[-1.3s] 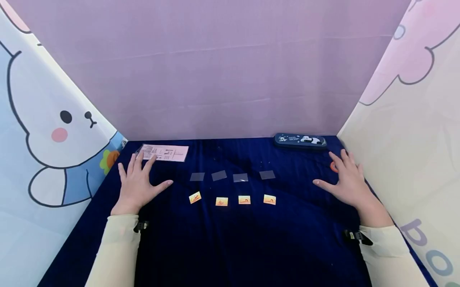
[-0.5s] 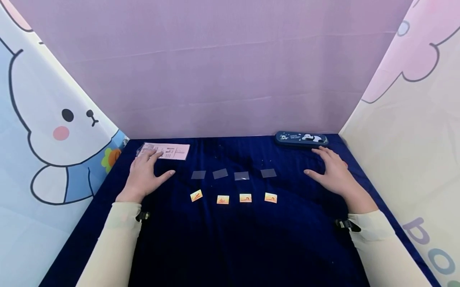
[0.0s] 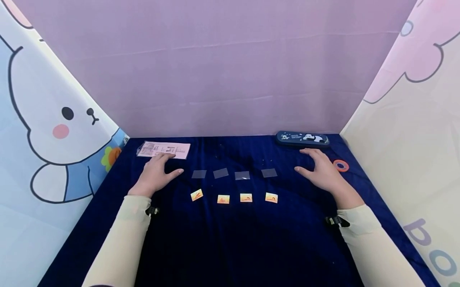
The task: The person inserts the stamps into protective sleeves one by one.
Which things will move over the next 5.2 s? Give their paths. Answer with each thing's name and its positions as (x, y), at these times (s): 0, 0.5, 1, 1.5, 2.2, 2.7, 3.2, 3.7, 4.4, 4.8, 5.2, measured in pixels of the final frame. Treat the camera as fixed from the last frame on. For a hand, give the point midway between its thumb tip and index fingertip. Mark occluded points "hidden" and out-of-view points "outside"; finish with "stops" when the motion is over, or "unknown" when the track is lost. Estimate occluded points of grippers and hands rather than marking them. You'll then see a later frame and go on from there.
clear plastic stamp sleeve: (199, 174) (199, 174) (199, 174) (199, 173) (189, 166) (182, 162) (179, 160) stops
left hand: (176, 162) (183, 165) (192, 170) (194, 175) (188, 172) (179, 164) (176, 161) stops
right hand: (297, 159) (283, 158) (272, 159) (260, 160) (246, 163) (232, 168) (217, 174) (205, 182) (198, 189) (198, 194) (201, 189)

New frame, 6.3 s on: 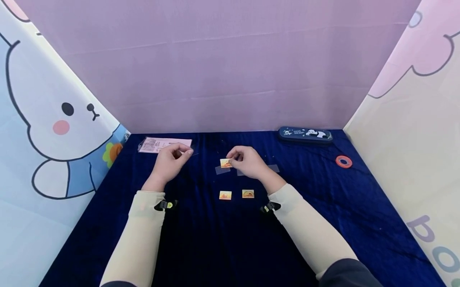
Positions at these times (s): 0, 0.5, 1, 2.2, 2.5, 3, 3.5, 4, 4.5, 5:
clear plastic stamp sleeve: (193, 151) (207, 154) (217, 156) (224, 161) stops
yellow and orange stamp: (226, 163) (236, 157) (237, 152) (234, 154) (234, 155) (233, 156) (234, 156) (232, 158) stops
left hand: (190, 152) (206, 153) (215, 157) (222, 162) stops
right hand: (226, 160) (236, 154) (239, 150) (236, 153) (236, 154) (235, 155) (235, 155) (233, 157) stops

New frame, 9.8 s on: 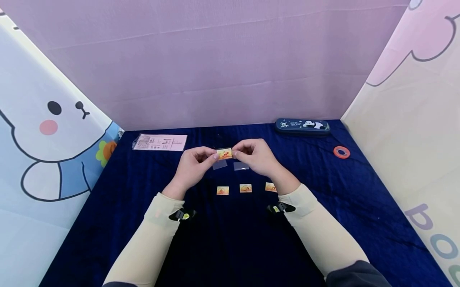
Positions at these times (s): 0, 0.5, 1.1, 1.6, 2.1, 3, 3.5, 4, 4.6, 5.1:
clear plastic stamp sleeve: (223, 154) (221, 153) (214, 150) (206, 152) (198, 156) (189, 166) (190, 168) (192, 169) hidden hidden
yellow and orange stamp: (224, 154) (222, 153) (214, 150) (206, 152) (199, 156) (190, 166) (190, 168) (193, 169) hidden hidden
left hand: (217, 156) (215, 155) (205, 152) (198, 153) (190, 156) (183, 164) (181, 165) (198, 162) (209, 162) (213, 162)
right hand: (230, 153) (231, 151) (234, 155) (231, 166) (229, 178) (227, 189) (226, 190) stops

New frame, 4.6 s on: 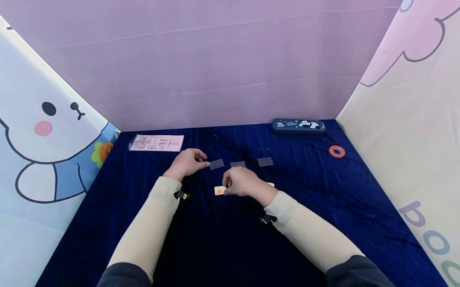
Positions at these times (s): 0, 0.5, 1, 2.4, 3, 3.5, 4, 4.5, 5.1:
clear plastic stamp sleeve: (216, 164) (216, 164) (216, 164) (213, 157) (211, 148) (217, 142) (220, 144) (222, 146) (225, 146)
yellow and orange stamp: (221, 191) (221, 190) (222, 190) (224, 188) (231, 162) (237, 148) (239, 145) (241, 143) (241, 141)
left hand: (206, 162) (210, 162) (211, 163) (208, 159) (208, 146) (213, 142) (217, 144) (218, 145) (221, 147)
right hand: (223, 192) (222, 193) (222, 191) (227, 189) (231, 162) (237, 149) (239, 144) (242, 143) (242, 141)

